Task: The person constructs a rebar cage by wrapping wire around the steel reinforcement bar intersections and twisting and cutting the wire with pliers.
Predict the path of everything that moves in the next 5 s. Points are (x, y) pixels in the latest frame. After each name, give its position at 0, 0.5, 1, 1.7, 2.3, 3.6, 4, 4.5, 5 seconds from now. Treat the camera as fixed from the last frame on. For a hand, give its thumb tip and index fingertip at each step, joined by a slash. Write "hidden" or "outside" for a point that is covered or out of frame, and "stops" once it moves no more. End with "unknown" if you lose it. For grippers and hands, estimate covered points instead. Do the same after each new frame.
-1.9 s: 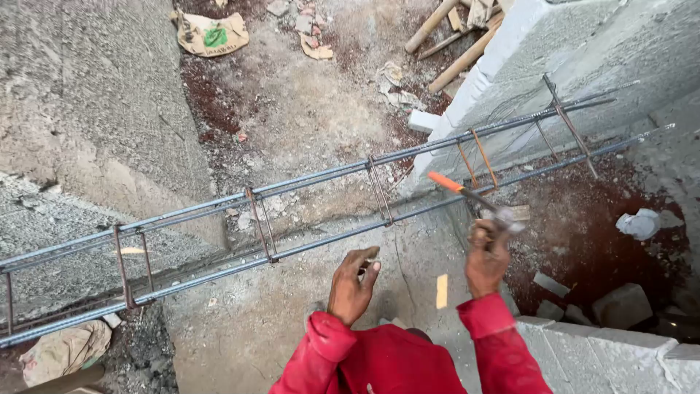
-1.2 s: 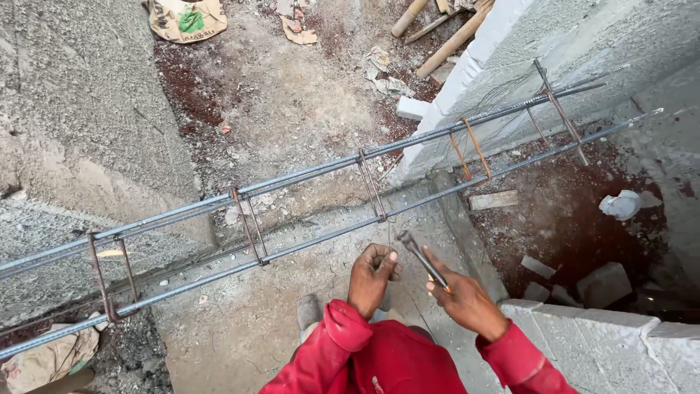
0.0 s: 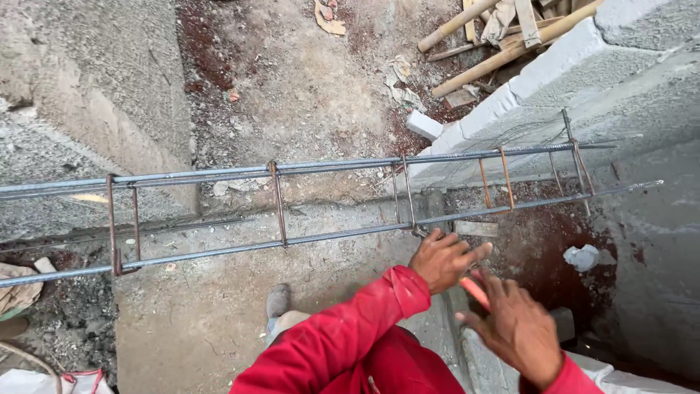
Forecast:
orange-handled pliers: (464, 280) (496, 245) (460, 195) (487, 296) (475, 293) (489, 273) (470, 273) (475, 306) (460, 285)
left hand: (470, 270)/(492, 246) (489, 236)/(493, 221) (477, 199)/(472, 182) (489, 299)/(481, 290) (478, 300)/(477, 285) (502, 279)/(510, 273) (485, 281)/(481, 280) (407, 190)/(402, 189) (400, 173)/(392, 172)
right hand: (465, 310)/(483, 277) (497, 273)/(512, 263) (473, 183)/(480, 164) (485, 325)/(500, 298) (474, 319)/(487, 291) (475, 300)/(479, 294) (464, 315)/(473, 314) (480, 342)/(466, 339) (475, 326)/(466, 323)

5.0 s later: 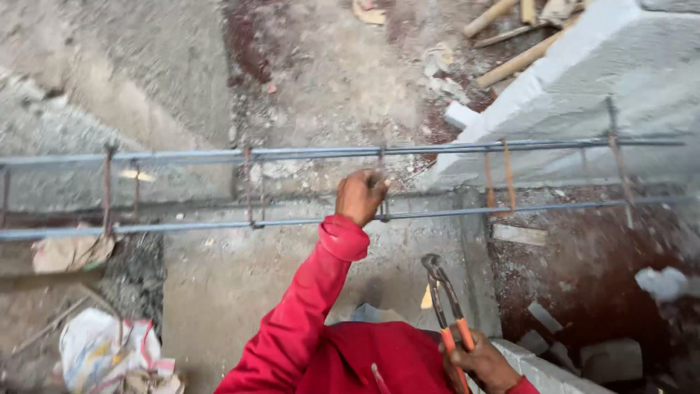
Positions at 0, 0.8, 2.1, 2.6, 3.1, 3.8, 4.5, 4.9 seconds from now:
orange-handled pliers: (448, 312) (202, 342) (224, 232) (197, 251) stops
thin tie wire: hidden hidden (90, 283) (177, 272) (193, 215) (205, 236) (209, 250) (198, 252)
left hand: (386, 182)/(381, 180) (215, 337)/(200, 323) (67, 288)/(79, 279) (171, 263)/(181, 252) (199, 241)/(205, 235) (202, 239)/(205, 228) (196, 239)/(200, 232) (192, 241)/(194, 237)
right hand: (455, 360)/(450, 356) (259, 343)/(261, 329) (267, 239)/(275, 241) (247, 262)/(261, 255) (188, 222)/(176, 205) (198, 238)/(205, 231) (218, 263)/(221, 256) (204, 260)/(207, 244)

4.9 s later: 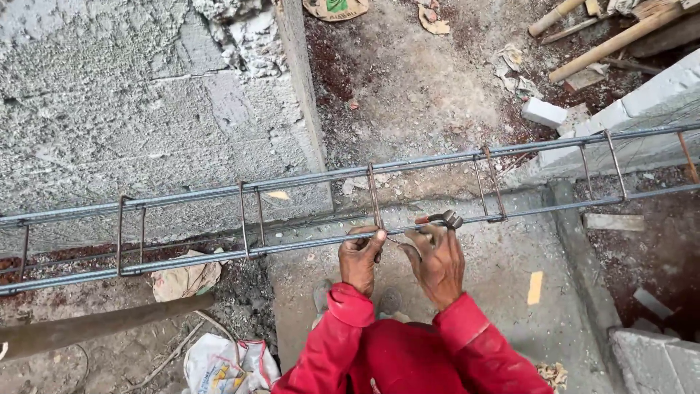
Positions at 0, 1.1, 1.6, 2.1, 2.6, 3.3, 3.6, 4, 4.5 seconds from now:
thin tie wire: (394, 241) (389, 224) (394, 221) (397, 242) (393, 238) hidden hidden hidden (402, 300)
left hand: (382, 233)/(378, 230) (390, 232)/(384, 229) (391, 227)/(386, 225) (386, 253)/(382, 241) (379, 247)/(383, 237) (411, 220)/(401, 217) (446, 215)/(444, 211) (508, 258)/(531, 260) (381, 250)/(379, 233)
right hand: (405, 246)/(409, 230) (404, 226)/(400, 225) (399, 214)/(399, 210) (405, 245)/(406, 234) (403, 238)/(400, 229) (400, 242)/(394, 235) (403, 249)/(397, 235) (410, 234)/(424, 213) (419, 254)/(437, 243)

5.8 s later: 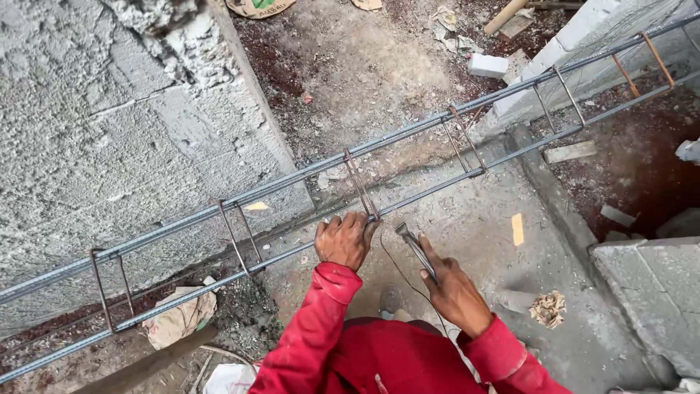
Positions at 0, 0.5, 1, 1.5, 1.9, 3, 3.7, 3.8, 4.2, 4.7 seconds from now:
orange-handled pliers: (422, 257) (412, 256) (405, 257) (402, 294) (410, 282) (399, 283) (394, 270) (395, 271) (399, 280) (402, 286)
left hand: (377, 223)/(364, 219) (380, 227)/(371, 223) (372, 235)/(372, 218) (397, 262)/(434, 259) (411, 261)/(434, 249) (399, 277)/(420, 273) (393, 267)/(404, 258) (390, 274)/(410, 269) (405, 289)/(397, 272) (400, 281)/(392, 279)
right hand: (423, 273)/(425, 235) (411, 269)/(414, 234) (400, 267)/(412, 264) (398, 266)/(395, 294) (397, 302)/(409, 294) (397, 310)/(395, 314) (380, 285)/(385, 286) (387, 296)/(390, 298) (384, 302)/(394, 294) (400, 314)/(396, 304)

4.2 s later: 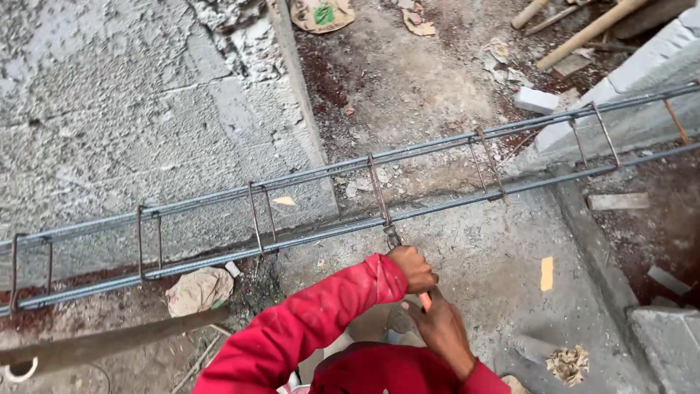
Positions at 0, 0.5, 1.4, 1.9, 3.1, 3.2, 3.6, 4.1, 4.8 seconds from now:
orange-handled pliers: (418, 287) (421, 293) (344, 291) (224, 346) (226, 272) (217, 274) (215, 266) (132, 289) (122, 291)
thin tie wire: hidden hidden hidden (237, 312) hidden hidden hidden outside outside
left hand: (423, 298)/(417, 279) (419, 289)/(411, 286) (355, 303)/(337, 286) (208, 320)/(189, 320) outside outside outside (44, 335)/(51, 325) (38, 335)/(43, 326)
right hand: (401, 307)/(412, 301) (415, 321)/(412, 311) (371, 324)/(369, 296) (249, 355)/(256, 337) (243, 268)/(244, 271) (235, 276)/(238, 276) (235, 272)/(237, 268) (160, 289)/(164, 289) (152, 289)/(157, 284)

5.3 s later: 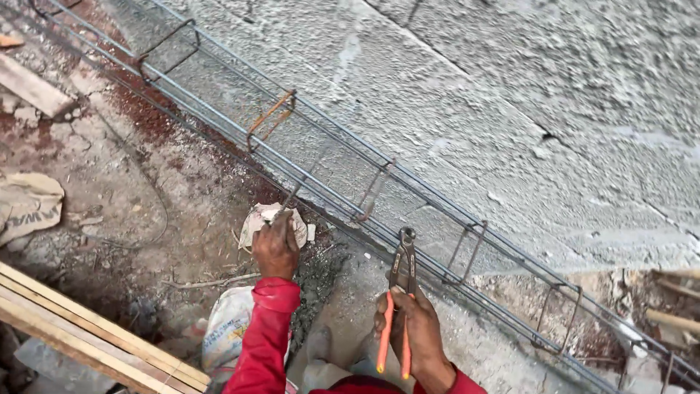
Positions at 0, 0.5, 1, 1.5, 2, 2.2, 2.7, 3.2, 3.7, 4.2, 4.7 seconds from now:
orange-handled pliers: (401, 287) (366, 260) (507, 275) (509, 288) (545, 318) stops
thin tie wire: (164, 224) (134, 224) (275, 254) (430, 286) (599, 321) (620, 300) (564, 283) (578, 281) (584, 282) (605, 295) (584, 298)
left hand: (288, 221)/(289, 211) (290, 226)/(290, 213) (276, 217)/(278, 202) (367, 260)/(374, 233) (580, 335)/(578, 330) (556, 311)/(551, 314) (549, 302)/(548, 303) (561, 310)/(566, 292) (578, 309)/(572, 299) (615, 301)/(604, 301) (606, 306)/(596, 303)
right hand: (396, 292)/(391, 288) (364, 257)/(359, 256) (481, 273)/(484, 268) (481, 302)/(512, 289) (611, 365)/(625, 351) (656, 320)/(655, 304) (577, 286)/(567, 278) (579, 277)/(576, 274) (586, 276)/(584, 276) (610, 321)/(604, 310) (576, 308)/(565, 304)

